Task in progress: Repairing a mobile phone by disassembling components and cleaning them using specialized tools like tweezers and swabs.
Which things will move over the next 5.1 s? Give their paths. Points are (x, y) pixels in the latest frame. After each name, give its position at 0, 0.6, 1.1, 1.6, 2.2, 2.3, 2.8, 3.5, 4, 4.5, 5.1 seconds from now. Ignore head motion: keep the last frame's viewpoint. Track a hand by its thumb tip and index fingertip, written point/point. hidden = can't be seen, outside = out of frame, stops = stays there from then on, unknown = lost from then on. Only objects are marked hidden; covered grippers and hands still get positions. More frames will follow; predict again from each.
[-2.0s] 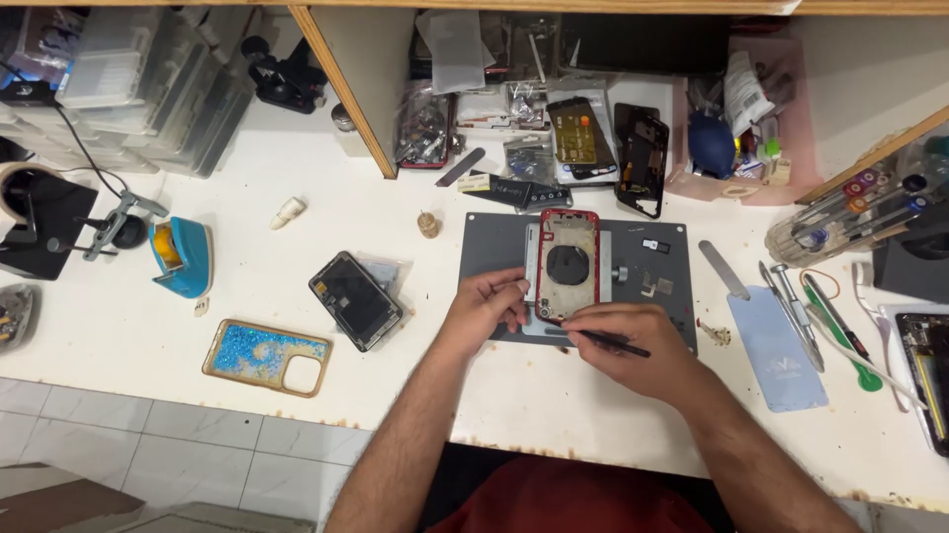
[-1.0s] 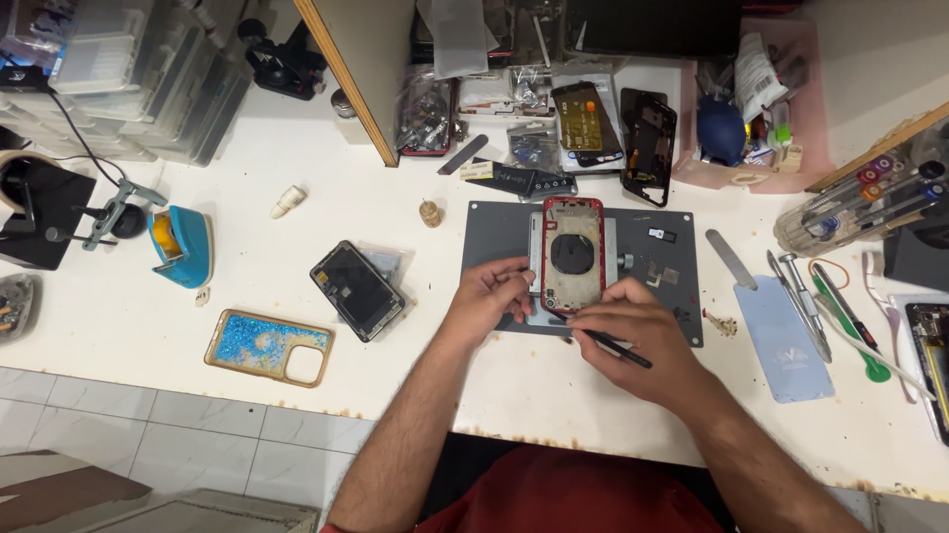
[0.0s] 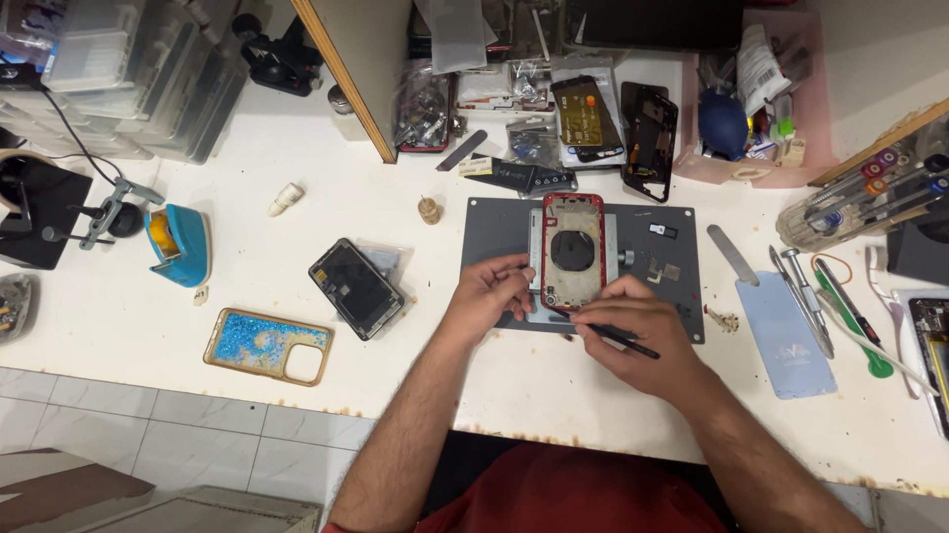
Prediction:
black tweezers: (607, 333) (582, 334) (574, 296) (573, 261) (573, 251) (573, 259) (574, 249) (573, 235) (598, 217) (605, 185) (604, 181)
right hand: (580, 328)/(571, 326) (564, 316)/(555, 314) (558, 280)/(550, 276) (554, 250)/(549, 243) (555, 241)/(548, 230) (557, 250)/(548, 241) (555, 234)/(548, 225) (557, 223)/(551, 214) (583, 217)/(576, 208) (573, 192)/(573, 184) (570, 196)/(574, 182)

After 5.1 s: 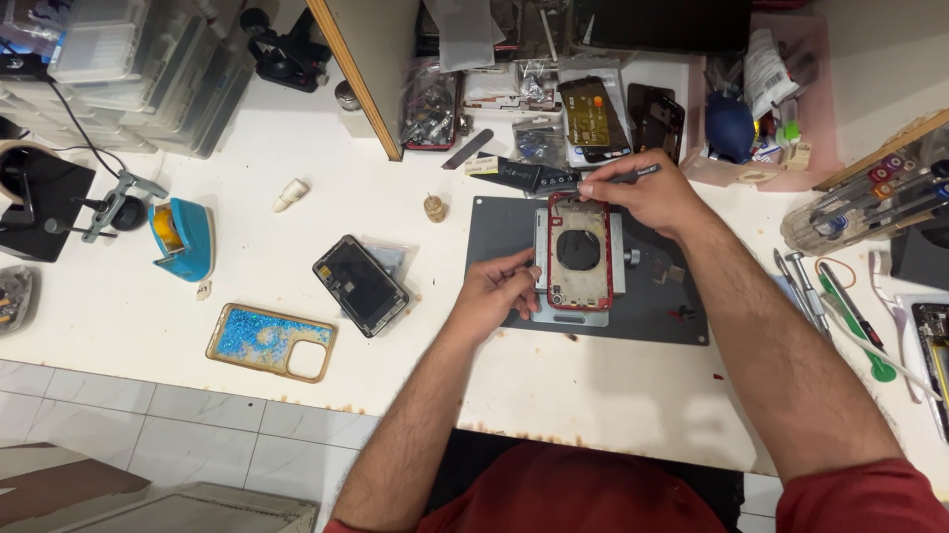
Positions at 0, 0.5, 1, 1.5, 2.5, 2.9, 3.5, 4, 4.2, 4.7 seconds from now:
black tweezers: (611, 181) (611, 191) (662, 190) (816, 335) (765, 378) (752, 375) (773, 366) (766, 301) (702, 282) (599, 291)
left hand: (538, 276)/(537, 253) (537, 276)/(536, 254) (536, 279)/(533, 257) (698, 340)/(702, 322) (709, 317)/(710, 320) (713, 316)/(709, 318) (720, 315)/(718, 314) (661, 313)/(662, 311) (526, 253)/(531, 239) (536, 257)/(536, 238)
right hand: (578, 195)/(581, 181) (578, 208)/(580, 194) (627, 187)/(636, 174) (785, 333)/(793, 312) (755, 372)/(750, 362) (746, 370)/(732, 360) (766, 363)/(760, 351) (747, 298)/(748, 290) (665, 278)/(672, 271) (585, 283)/(580, 275)

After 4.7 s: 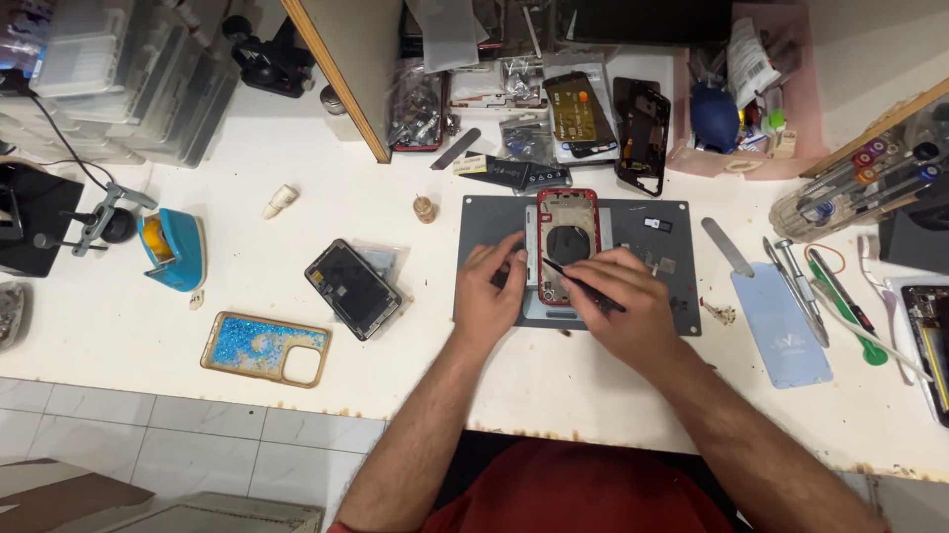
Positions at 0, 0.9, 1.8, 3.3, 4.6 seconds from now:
black tweezers: (583, 286) (562, 262) (559, 238) (630, 217) (792, 210)
right hand: (568, 279)/(563, 271) (547, 251)/(543, 245) (545, 223)/(540, 215) (611, 212)/(605, 200) (775, 210)/(770, 193)

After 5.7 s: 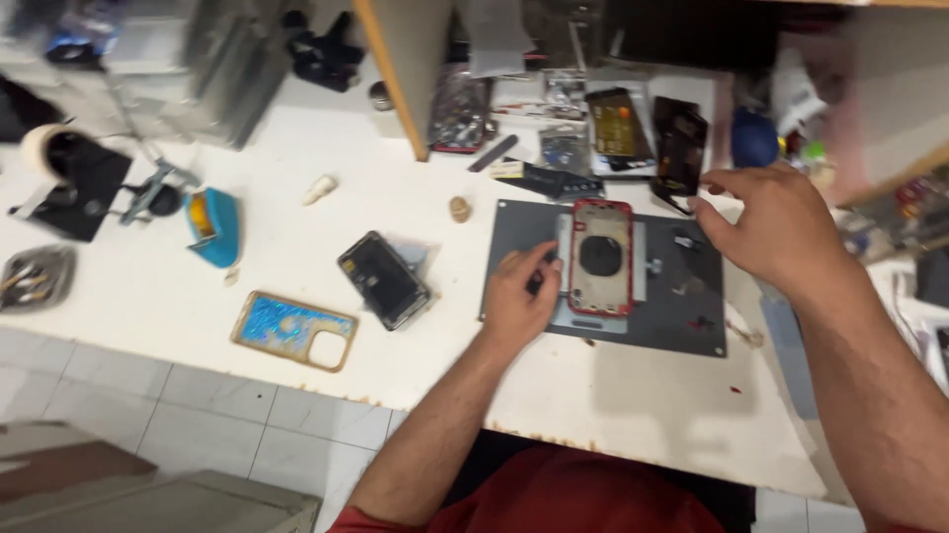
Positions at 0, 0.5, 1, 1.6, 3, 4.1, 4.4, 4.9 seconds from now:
black phone screen assembly: (383, 280) (383, 280) (383, 280) (371, 268) (633, 234) (596, 257) stops
left hand: (555, 264)/(557, 245) (545, 262)/(542, 245) (413, 257)/(357, 266) (405, 265)/(326, 259) (627, 274)/(620, 215) (608, 324)/(562, 273) (604, 322)/(560, 283) (601, 321)/(557, 284)
right hand: (699, 204)/(701, 182) (591, 156)/(590, 133) (568, 210)/(562, 175) (650, 243)/(643, 207) (625, 290)/(646, 234) (626, 248)/(573, 245) (616, 251)/(568, 247) (618, 240)/(568, 243)

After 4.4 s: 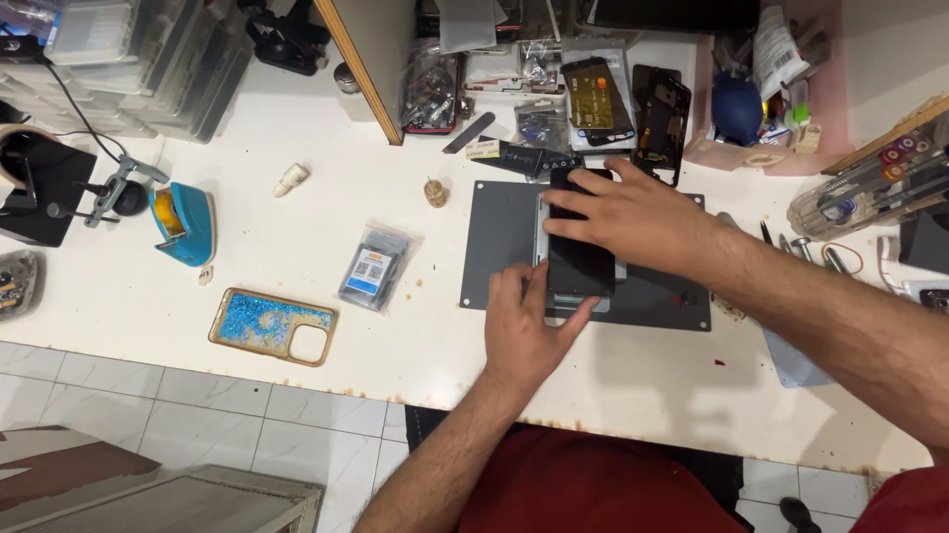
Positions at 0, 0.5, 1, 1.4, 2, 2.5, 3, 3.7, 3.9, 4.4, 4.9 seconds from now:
black phone screen assembly: (581, 232) (581, 233) (583, 234) (584, 234) (584, 233) (585, 233) (584, 234) (590, 214) (591, 213) (588, 230) (591, 222)
left hand: (593, 302)/(547, 264) (590, 301)/(545, 264) (593, 300)/(557, 264) (591, 298)/(558, 265) (592, 298)/(559, 268) (593, 299)/(558, 267) (592, 298)/(558, 267) (599, 283)/(559, 251) (598, 283)/(561, 251) (594, 294)/(563, 264) (597, 308)/(539, 248)
right hand: (605, 228)/(555, 226) (607, 216)/(555, 222) (620, 217)/(553, 227) (625, 189)/(591, 157) (613, 174)/(607, 164) (613, 174)/(607, 164) (614, 175)/(608, 164) (624, 149)/(618, 138) (623, 148)/(616, 137) (613, 169)/(608, 159) (621, 151)/(617, 138)

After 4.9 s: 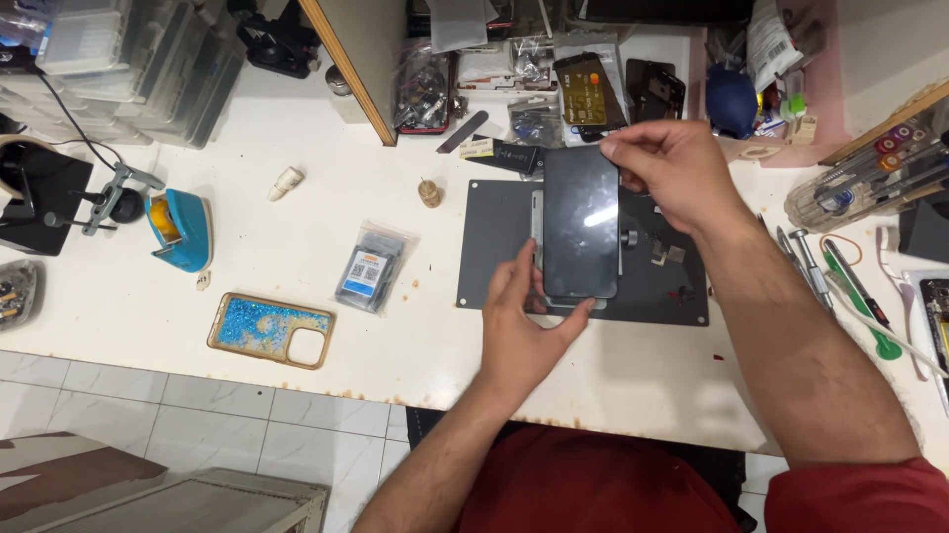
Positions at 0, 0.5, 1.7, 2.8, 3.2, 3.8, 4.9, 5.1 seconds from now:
black tweezers: (765, 246) (765, 246) (783, 260) (725, 231) (707, 204) (645, 170) (629, 185) (628, 183)
black phone screen assembly: (580, 222) (462, 222) (348, 274) stops
left hand: (587, 308)/(529, 249) (484, 275)/(444, 228) (470, 254)/(455, 234) unknown
right hand: (609, 150)/(605, 137) (567, 185)/(581, 143) (800, 293)/(804, 305) (727, 262)/(727, 245) (713, 229)/(708, 211) (658, 177)/(649, 167) (646, 206)/(637, 188) (646, 199)/(642, 191)

